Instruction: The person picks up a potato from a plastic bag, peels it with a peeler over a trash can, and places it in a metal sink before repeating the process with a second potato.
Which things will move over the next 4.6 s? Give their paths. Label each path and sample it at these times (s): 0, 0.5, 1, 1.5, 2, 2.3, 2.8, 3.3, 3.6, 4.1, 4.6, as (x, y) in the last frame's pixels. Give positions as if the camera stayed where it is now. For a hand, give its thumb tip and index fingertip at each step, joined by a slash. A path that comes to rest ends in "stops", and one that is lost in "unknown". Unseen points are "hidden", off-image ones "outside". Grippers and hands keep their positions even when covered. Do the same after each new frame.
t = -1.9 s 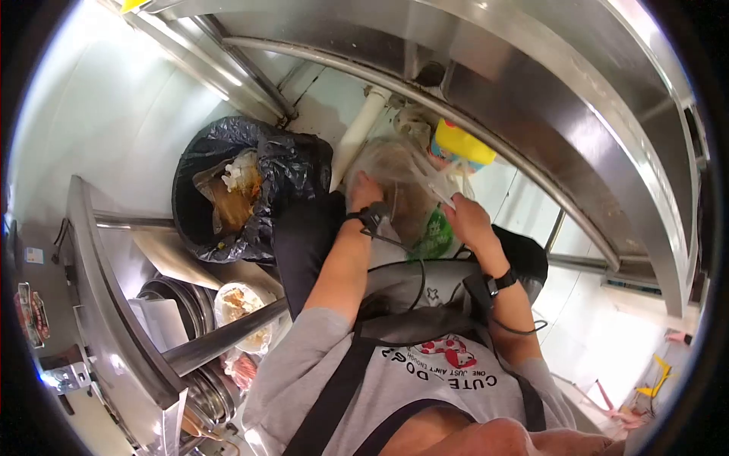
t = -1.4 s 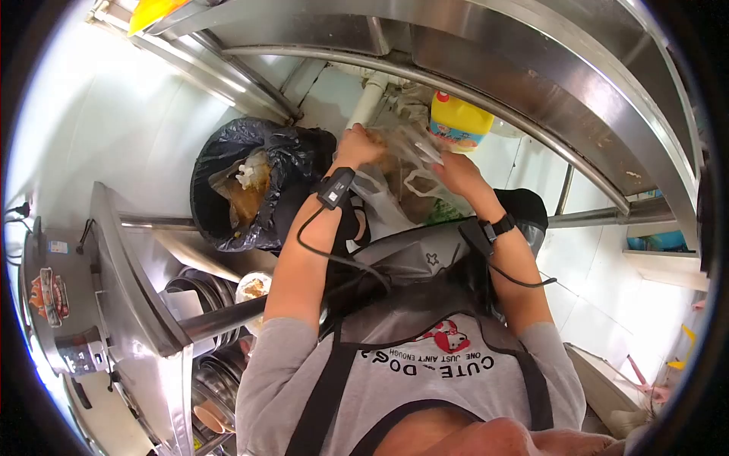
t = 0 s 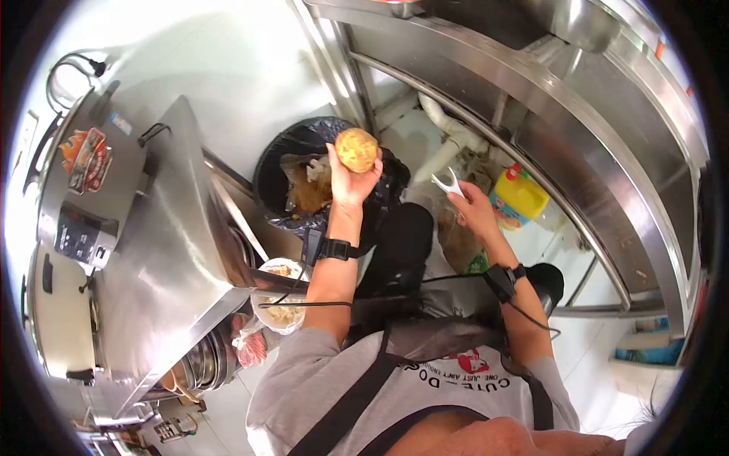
potato: (357, 149) (332, 157) (306, 161) (300, 141) (284, 164) (279, 166) (291, 159) (285, 164) (298, 160) stops
white vegetable peeler: (449, 185) (387, 165) (348, 152) (317, 131) (293, 170) (300, 161) (292, 140) (305, 174) (293, 144) (304, 143) (311, 171)
left hand: (327, 145)/(361, 136) (305, 153)/(329, 141) (279, 158)/(304, 150) (278, 142)/(290, 133) (265, 163)/(281, 156) (259, 169)/(272, 159) (271, 156)/(281, 153) (266, 166)/(280, 161) (282, 153)/(286, 151) (275, 160)/(288, 156) (275, 164)/(289, 156)
right hand: (452, 197)/(453, 187) (396, 177)/(395, 165) (356, 150)/(351, 150) (327, 134)/(328, 125) (303, 173)/(305, 170) (310, 170)/(307, 149) (301, 144)/(304, 137) (318, 179)/(323, 175) (303, 147)/(309, 144) (314, 150)/(321, 148) (323, 178)/(328, 174)

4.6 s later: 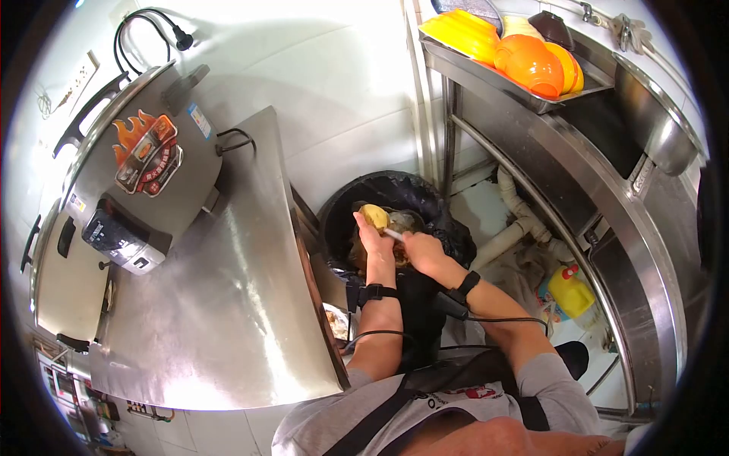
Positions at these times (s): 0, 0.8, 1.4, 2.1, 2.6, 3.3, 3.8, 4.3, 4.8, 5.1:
potato: (375, 218) (375, 220) (374, 218) (379, 218) (377, 216) (376, 219) (378, 219) (384, 224) (392, 223) (381, 220)
white vegetable peeler: (394, 234) (402, 208) (394, 236) (408, 207) (392, 239) (397, 234) (404, 225) (394, 216) (396, 206) (404, 230)
left hand: (354, 213)/(370, 207) (359, 210)/(370, 208) (354, 215)/(368, 208) (360, 209)/(367, 207) (359, 209)/(369, 207) (360, 213)/(371, 211) (362, 212)/(369, 209) (370, 208)/(373, 210) (381, 206)/(379, 204) (361, 210)/(370, 210)
right hand: (405, 245)/(410, 242) (412, 217)/(418, 213) (408, 246)/(409, 245) (416, 220)/(420, 212) (407, 247)/(409, 244) (409, 244)/(411, 244) (414, 238)/(419, 235) (409, 223)/(410, 220) (409, 212)/(411, 208) (418, 240)/(420, 237)

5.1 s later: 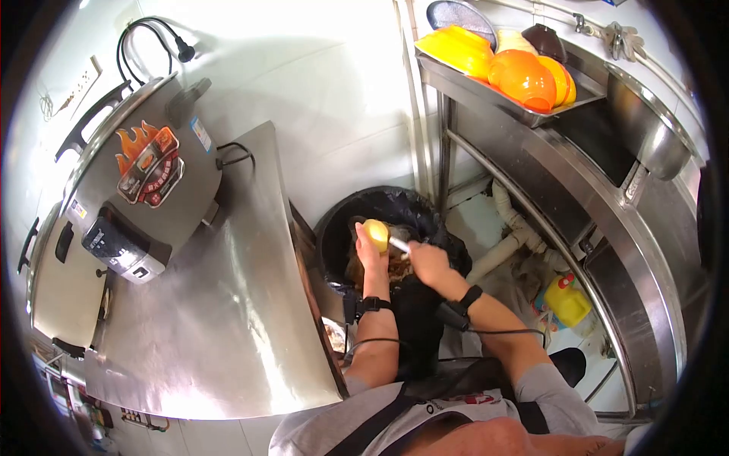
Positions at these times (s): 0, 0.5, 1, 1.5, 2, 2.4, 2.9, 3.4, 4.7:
white vegetable peeler: (400, 244) (396, 252) (388, 241) (388, 236) (394, 252) (397, 221) (390, 247) stops
left hand: (358, 224)/(367, 224) (356, 230)/(381, 224) (357, 237)/(379, 227) (356, 237)/(375, 228) (353, 233)/(371, 227) (366, 226)/(378, 227) (360, 226)/(366, 226) (362, 223)/(372, 223) (360, 226)/(378, 225)
right hand: (414, 253)/(416, 251) (411, 263)/(411, 256) (401, 251)/(403, 248) (401, 250)/(402, 244) (409, 262)/(411, 259) (404, 231)/(408, 223) (397, 257)/(400, 249) (398, 259)/(401, 253) (406, 261)/(401, 249)

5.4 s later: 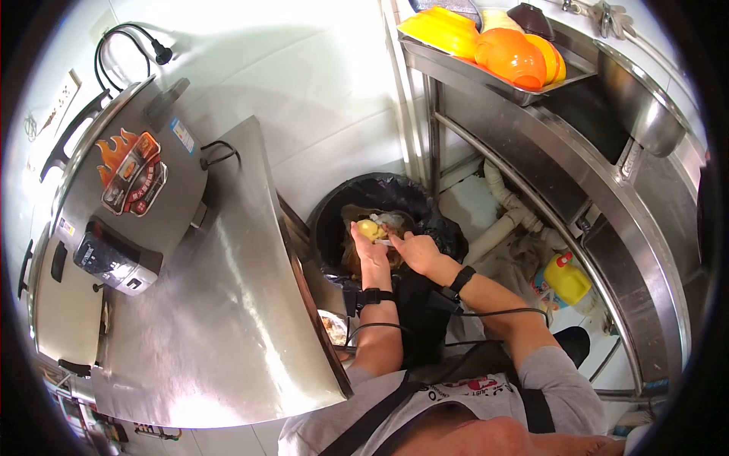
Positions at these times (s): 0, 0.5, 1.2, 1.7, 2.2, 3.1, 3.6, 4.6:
white vegetable peeler: (384, 241) (390, 223) (388, 227) (386, 229) (386, 224) (385, 235) (392, 223) (378, 239)
left hand: (351, 222)/(372, 218) (350, 219)/(364, 215) (346, 222)/(358, 214) (357, 216)/(355, 218) (360, 219)/(359, 221) (352, 216)/(350, 218) (339, 228)/(359, 218) (350, 223)/(367, 220)
right hand: (403, 249)/(393, 237) (399, 237)/(401, 228) (395, 242)/(399, 239) (393, 241)/(397, 240) (396, 237)/(399, 231) (392, 245)/(396, 241) (402, 241)/(403, 222) (388, 247)/(395, 241)

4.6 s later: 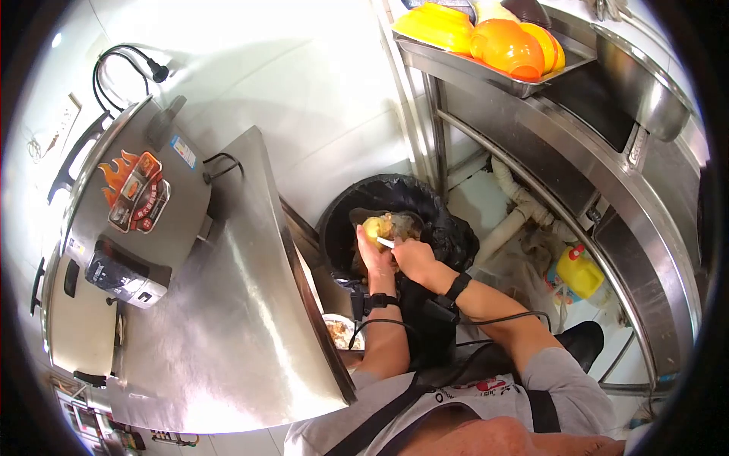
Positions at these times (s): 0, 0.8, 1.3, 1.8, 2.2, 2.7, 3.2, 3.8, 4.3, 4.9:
white vegetable peeler: (386, 242) (392, 230) (395, 235) (402, 223) (396, 227) (397, 225) (404, 220) (395, 227) (396, 230) (406, 214)
left hand: (358, 227)/(375, 222) (350, 227)/(369, 220) (370, 219)/(375, 218) (362, 224)/(379, 220) (372, 218)/(375, 219) (362, 222)/(380, 217) (365, 221)/(384, 219) (363, 229)/(380, 221) (357, 228)/(373, 224) (363, 223)/(375, 219)
right hand: (396, 249)/(403, 242) (399, 245)/(404, 242) (401, 247)/(407, 242) (409, 235)/(416, 228) (403, 239)/(407, 228) (406, 237)/(413, 230) (410, 234)/(415, 223) (402, 241)/(408, 234) (403, 242)/(410, 234) (412, 230)/(418, 215)

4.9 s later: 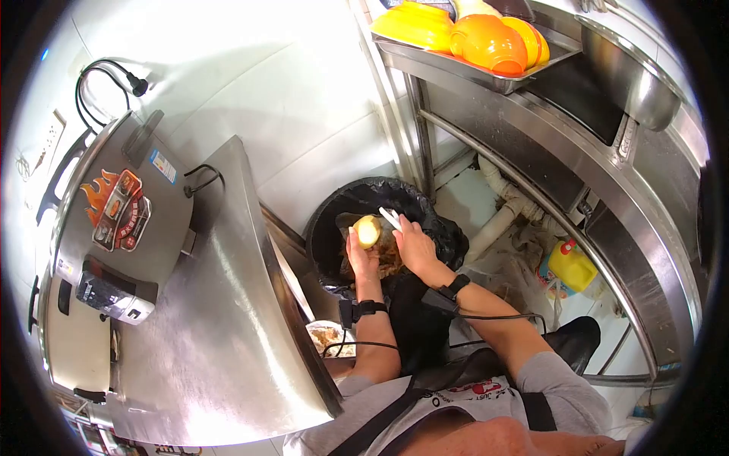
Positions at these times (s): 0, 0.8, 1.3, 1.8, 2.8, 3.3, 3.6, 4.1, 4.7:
potato: (367, 230) (361, 239) (355, 239) (358, 237) (367, 235) (359, 231) stops
white vegetable peeler: (391, 218) (374, 238) (371, 254) (373, 253) (380, 233) (381, 230) (377, 234) (378, 250) (379, 239)
left hand: (348, 229)/(361, 223) (334, 237)/(362, 223) (335, 241)/(355, 230) (341, 232)/(355, 230) (354, 229)/(364, 226) (336, 236)/(354, 221) (336, 231)/(355, 222) (335, 236)/(352, 231) (341, 231)/(357, 223)
right hand: (397, 234)/(403, 218) (386, 250)/(380, 232) (388, 262)/(383, 252) (387, 257)/(385, 249) (390, 245)/(391, 232) (391, 244)/(391, 229) (387, 246)/(386, 227) (390, 259)/(387, 247) (390, 251)/(391, 241)

